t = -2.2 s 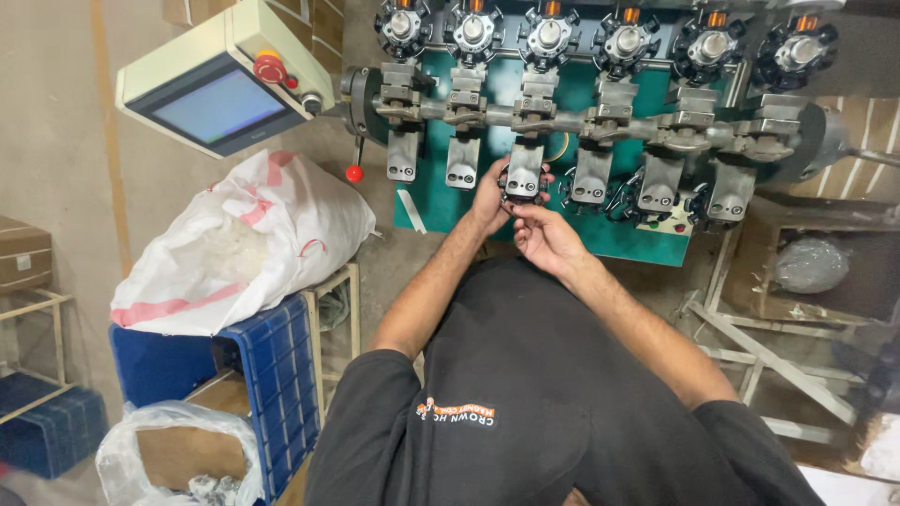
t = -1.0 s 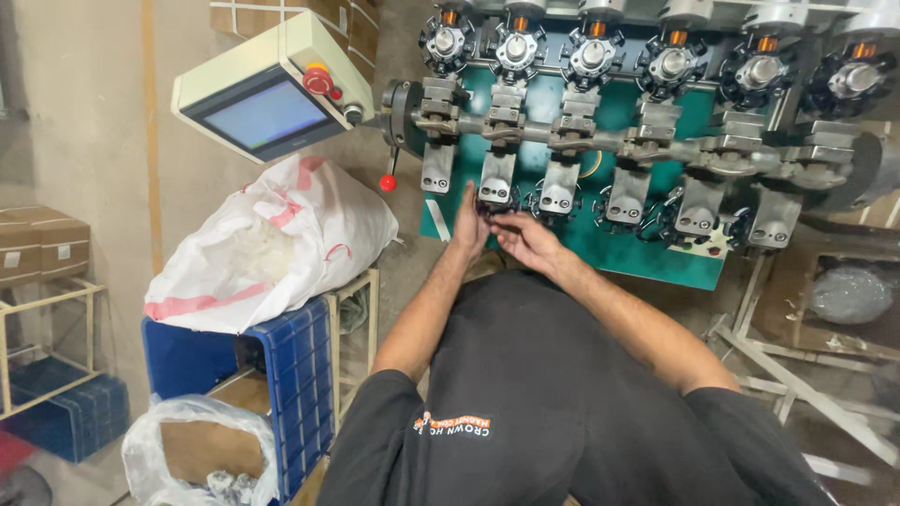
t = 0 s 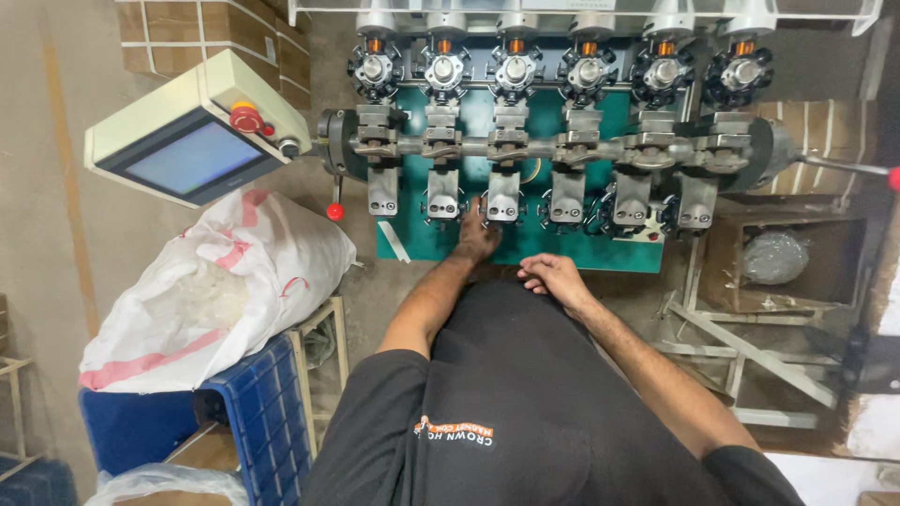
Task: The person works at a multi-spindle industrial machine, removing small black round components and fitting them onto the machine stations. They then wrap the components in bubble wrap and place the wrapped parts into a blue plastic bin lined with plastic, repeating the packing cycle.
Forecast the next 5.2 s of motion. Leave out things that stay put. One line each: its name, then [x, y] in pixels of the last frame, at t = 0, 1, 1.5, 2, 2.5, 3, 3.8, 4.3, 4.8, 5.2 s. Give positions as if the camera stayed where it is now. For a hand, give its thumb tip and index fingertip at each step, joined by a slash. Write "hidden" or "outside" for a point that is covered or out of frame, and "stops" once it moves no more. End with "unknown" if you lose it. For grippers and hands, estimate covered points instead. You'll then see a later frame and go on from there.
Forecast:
masking tape roll: [527, 169] [527, 169] [507, 191] [488, 213] [464, 236] [473, 266] [461, 295] [459, 295] [456, 293] [457, 286]
left hand: [505, 221]/[501, 188] [368, 184]/[411, 181] [378, 177]/[415, 185] [430, 202]/[452, 220] [445, 219]/[452, 218] [463, 266]/[464, 271] [455, 225]/[455, 221] [458, 227]/[454, 226] [452, 234]/[449, 227] [463, 265]/[455, 261]
right hand: [529, 264]/[522, 264] [397, 218]/[396, 218] [420, 246]/[416, 243] [479, 230]/[482, 223] [465, 247]/[463, 243] [459, 269]/[468, 259] [464, 261]/[461, 262] [464, 266]/[459, 266] [454, 262]/[453, 264] [462, 272]/[452, 263]

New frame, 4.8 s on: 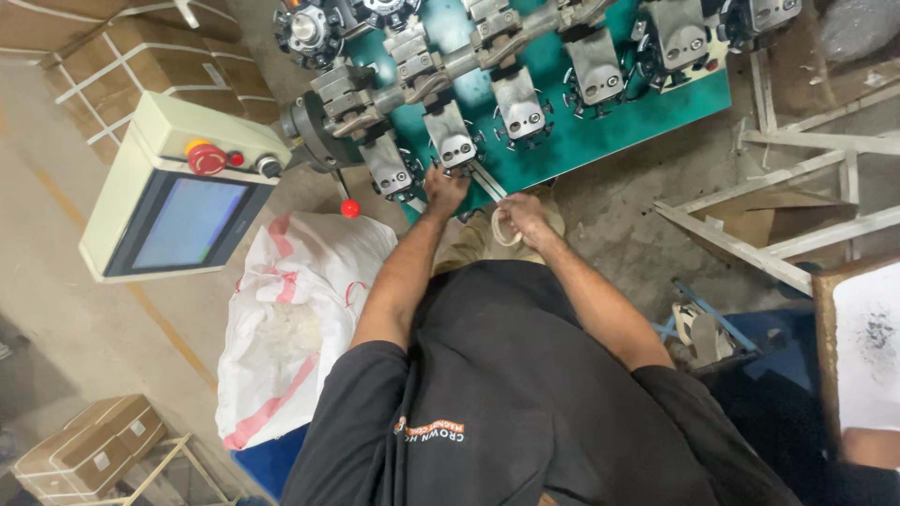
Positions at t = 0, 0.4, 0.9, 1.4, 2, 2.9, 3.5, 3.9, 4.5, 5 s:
masking tape roll: [506, 226] [507, 218] [495, 230] [503, 232] [495, 221] [493, 238] [481, 235] [475, 237] [483, 240] [475, 241]
left hand: [478, 168]/[472, 162] [504, 195]/[493, 195] [465, 161]/[441, 141] [476, 189]/[469, 183] [487, 206]/[479, 205] [468, 200]/[456, 196] [478, 218]/[467, 219] [436, 171]/[432, 171] [453, 195]/[445, 193] [458, 214]/[447, 214]
right hand: [493, 197]/[492, 199] [506, 202]/[492, 198] [489, 198]/[483, 199] [489, 207]/[489, 203] [488, 212]/[482, 198] [476, 218]/[475, 212] [479, 219]/[465, 212] [459, 205]/[459, 205] [466, 219]/[469, 216] [467, 213]/[457, 211]

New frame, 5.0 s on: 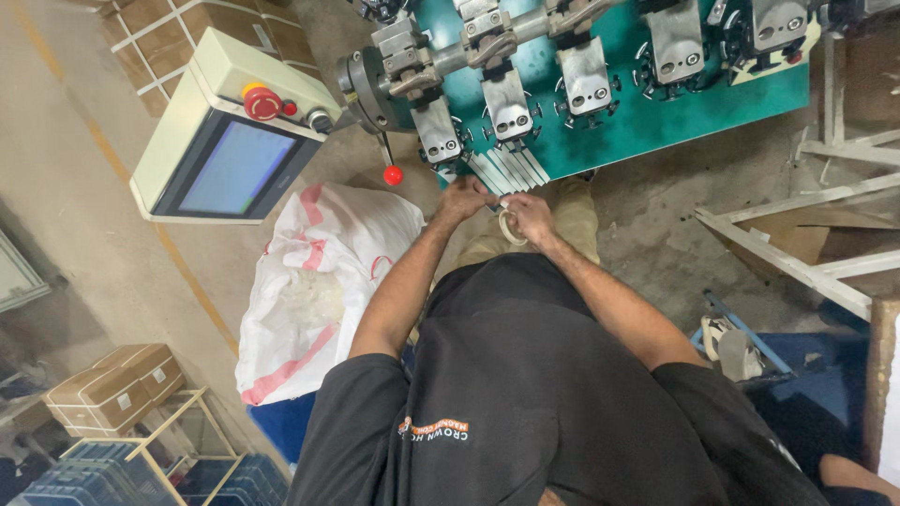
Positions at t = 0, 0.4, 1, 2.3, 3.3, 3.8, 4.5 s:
masking tape roll: [512, 225] [504, 225] [506, 227] [588, 143] [607, 95] stops
short lever with red knob: [392, 176] [392, 176] [392, 176] [392, 176] [374, 142] stops
rotating metal shaft with six clamps: [605, 4] [605, 4] [605, 4] [605, 4] [605, 4] outside outside
left hand: [496, 196]/[484, 196] [469, 160]/[461, 157] [493, 201]/[483, 202] [410, 158]/[401, 162] [356, 98]/[362, 114] [358, 105]/[362, 122] [358, 113]/[360, 123]
right hand: [506, 195]/[496, 192] [488, 197]/[491, 205] [499, 198]/[493, 199] [587, 153]/[593, 118] outside outside outside

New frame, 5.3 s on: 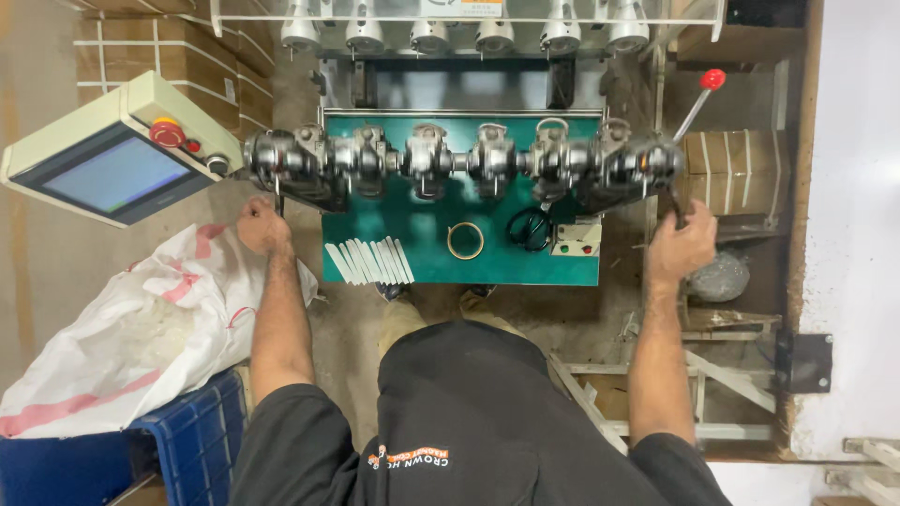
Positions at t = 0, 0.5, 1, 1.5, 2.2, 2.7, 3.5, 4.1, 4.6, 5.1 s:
black round component: [426, 152] [429, 87] stops
black round component: [359, 155] [364, 87] stops
black round component: [285, 156] [299, 87] stops
black-handled scissors: [530, 226] [530, 226] [530, 226] [521, 224] [519, 313] [680, 182] [704, 134] [695, 140] [637, 134] [652, 151]
left hand: [251, 192]/[263, 195] [255, 204]/[270, 199] [249, 202]/[265, 194] [250, 196]/[266, 187] [374, 241]/[384, 245] [573, 221]/[575, 221] [620, 77]/[619, 75] [589, 124]/[595, 121] [545, 102]/[536, 108] [528, 109]/[531, 104]
right hand: [673, 202]/[697, 197] [626, 170]/[636, 150] [565, 244]/[581, 220] [504, 218]/[526, 222] [534, 328]/[539, 334] [678, 214]/[710, 201] [686, 160]/[699, 156] [677, 168]/[687, 159] [614, 163]/[627, 149] [636, 173]/[641, 163]

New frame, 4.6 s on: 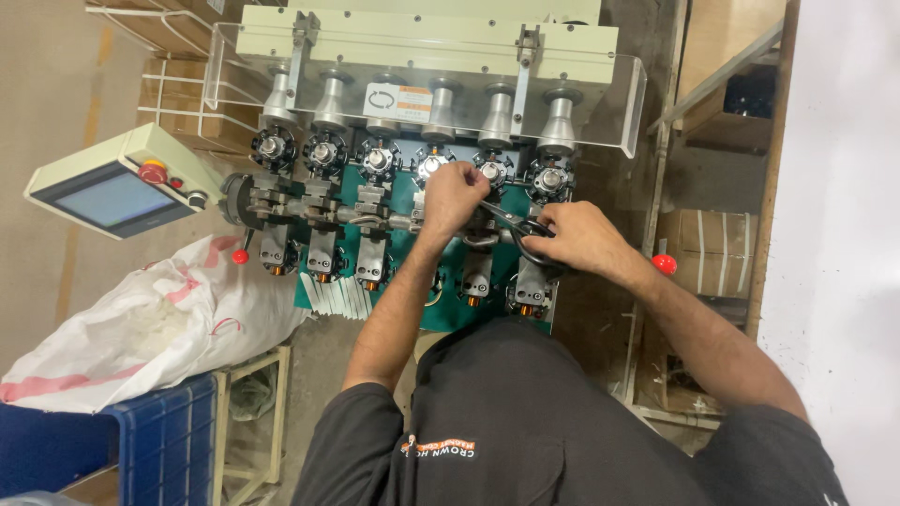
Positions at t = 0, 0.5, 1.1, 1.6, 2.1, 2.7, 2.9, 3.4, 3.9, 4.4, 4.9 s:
black-handled scissors: [520, 229] [535, 246] [467, 222] [466, 233] [434, 218] [412, 226] [421, 229] [368, 206] [338, 214] [365, 212] [285, 193]
left hand: [484, 181]/[478, 184] [467, 186]/[470, 182] [428, 178]/[423, 177] [413, 173]/[415, 170] [378, 173]/[369, 167] [358, 159]/[359, 154] [363, 187]/[370, 180] [325, 168]/[320, 170] [320, 144]/[322, 140] [309, 188]/[319, 176] [277, 165]/[278, 164]
right hand: [527, 246]/[548, 234] [548, 259]/[562, 248] [479, 239]/[496, 222] [478, 246]/[496, 236] [445, 235]/[466, 216] [425, 236]/[446, 228] [436, 240]/[457, 233] [380, 224]/[403, 205] [351, 226]/[375, 221] [380, 225]/[398, 212] [298, 209]/[324, 197]

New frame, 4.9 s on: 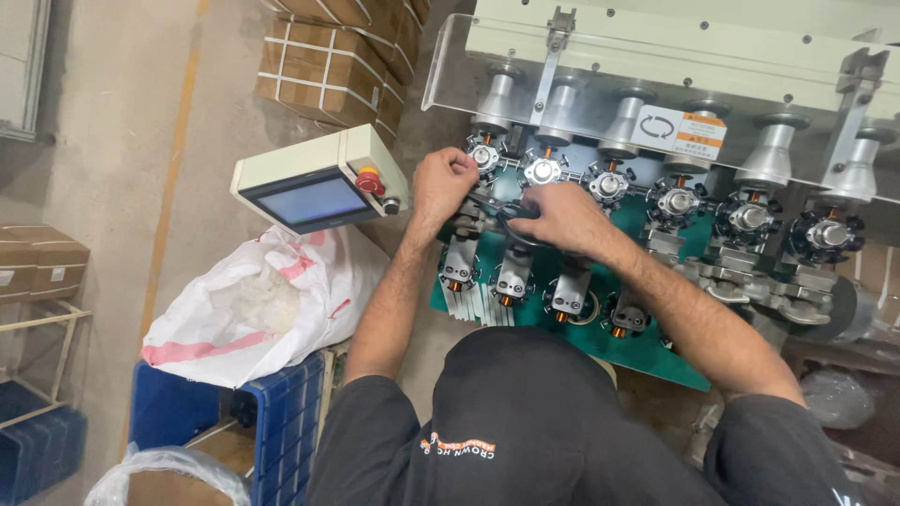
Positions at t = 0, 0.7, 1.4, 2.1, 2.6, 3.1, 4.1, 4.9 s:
black-handled scissors: [503, 212] [513, 238] [638, 331] stops
left hand: [471, 171]/[471, 168] [459, 186]/[470, 177] [509, 197]/[521, 175] [528, 316]/[529, 300] [488, 254]/[480, 244] [527, 165]/[524, 155] [512, 184]/[517, 180] [425, 279]/[427, 268]
right hand: [514, 230]/[534, 216] [528, 256]/[542, 242] [651, 354]/[654, 347] [626, 338]/[646, 338] [570, 346]/[580, 346] [601, 360]/[607, 368] [605, 355]/[609, 358] [511, 359]/[505, 342]

